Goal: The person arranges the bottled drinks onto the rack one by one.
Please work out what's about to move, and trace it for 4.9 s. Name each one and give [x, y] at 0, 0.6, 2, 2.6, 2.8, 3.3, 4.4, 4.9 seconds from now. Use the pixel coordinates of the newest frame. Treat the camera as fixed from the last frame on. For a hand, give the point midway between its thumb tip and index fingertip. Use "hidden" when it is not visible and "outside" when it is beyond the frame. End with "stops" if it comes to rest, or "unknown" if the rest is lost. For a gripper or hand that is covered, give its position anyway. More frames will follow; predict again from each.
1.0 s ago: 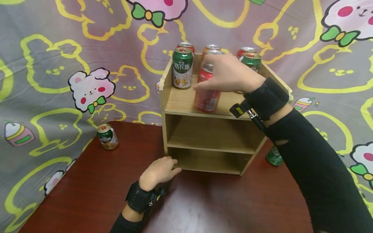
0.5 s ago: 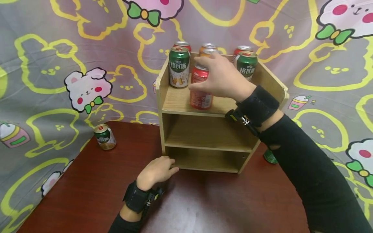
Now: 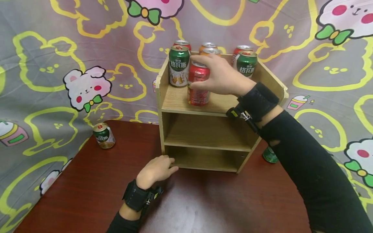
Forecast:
red Coca-Cola can: [199, 84] [197, 82] [191, 81] [188, 79] [188, 79] [185, 79] [178, 79] [176, 79]
right hand: [191, 71] [190, 63] [185, 68] [184, 67] [184, 68] [182, 70] [177, 73] [175, 72]

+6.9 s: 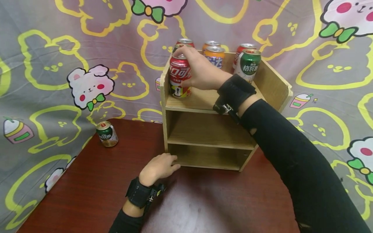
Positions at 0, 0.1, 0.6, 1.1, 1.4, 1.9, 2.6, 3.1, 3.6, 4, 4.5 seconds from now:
right hand: [178, 70] [179, 70] [178, 70] [176, 70] [176, 70] [180, 66] [193, 132] [211, 155] [244, 154] [266, 151] [280, 149]

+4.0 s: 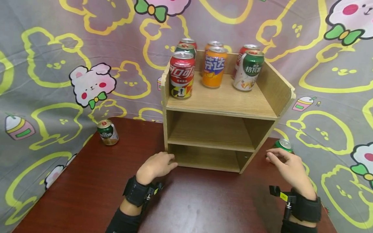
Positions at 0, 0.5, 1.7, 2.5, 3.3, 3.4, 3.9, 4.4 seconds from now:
green Sprite can: [282, 148] [282, 148] [277, 151] [276, 154] [273, 160] [274, 161] [272, 165] [267, 162]
right hand: [267, 153] [282, 152] [280, 143] [279, 147] [274, 155] [274, 156] [269, 158] [265, 155]

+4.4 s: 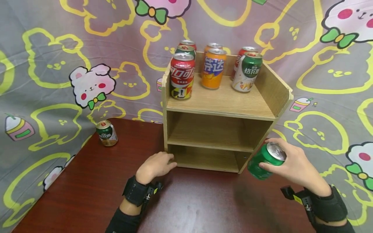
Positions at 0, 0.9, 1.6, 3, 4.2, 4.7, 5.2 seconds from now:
green Sprite can: [266, 161] [259, 140] [247, 114] [226, 91] [219, 86] [217, 83] [216, 82]
right hand: [263, 155] [255, 133] [242, 102] [218, 74] [212, 64] stops

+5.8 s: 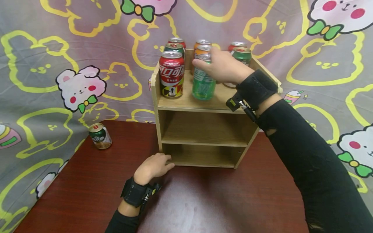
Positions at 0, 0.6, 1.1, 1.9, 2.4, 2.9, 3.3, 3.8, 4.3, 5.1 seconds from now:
right hand: [200, 59] [200, 56] [200, 56] [219, 74] [220, 114] [216, 154] [216, 160] [220, 161] [217, 163] [217, 164]

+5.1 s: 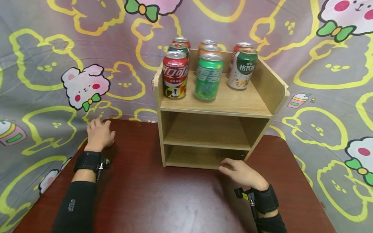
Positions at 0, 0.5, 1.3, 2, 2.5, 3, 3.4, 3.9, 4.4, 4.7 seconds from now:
green and white kvass can: [104, 135] [105, 135] [106, 137] [117, 143] [125, 151] [135, 160] [151, 163] [174, 150] [194, 137] [214, 126]
left hand: [111, 127] [106, 126] [106, 128] [121, 137] [131, 144] [143, 153] [160, 158] [183, 146] [205, 131] [223, 119]

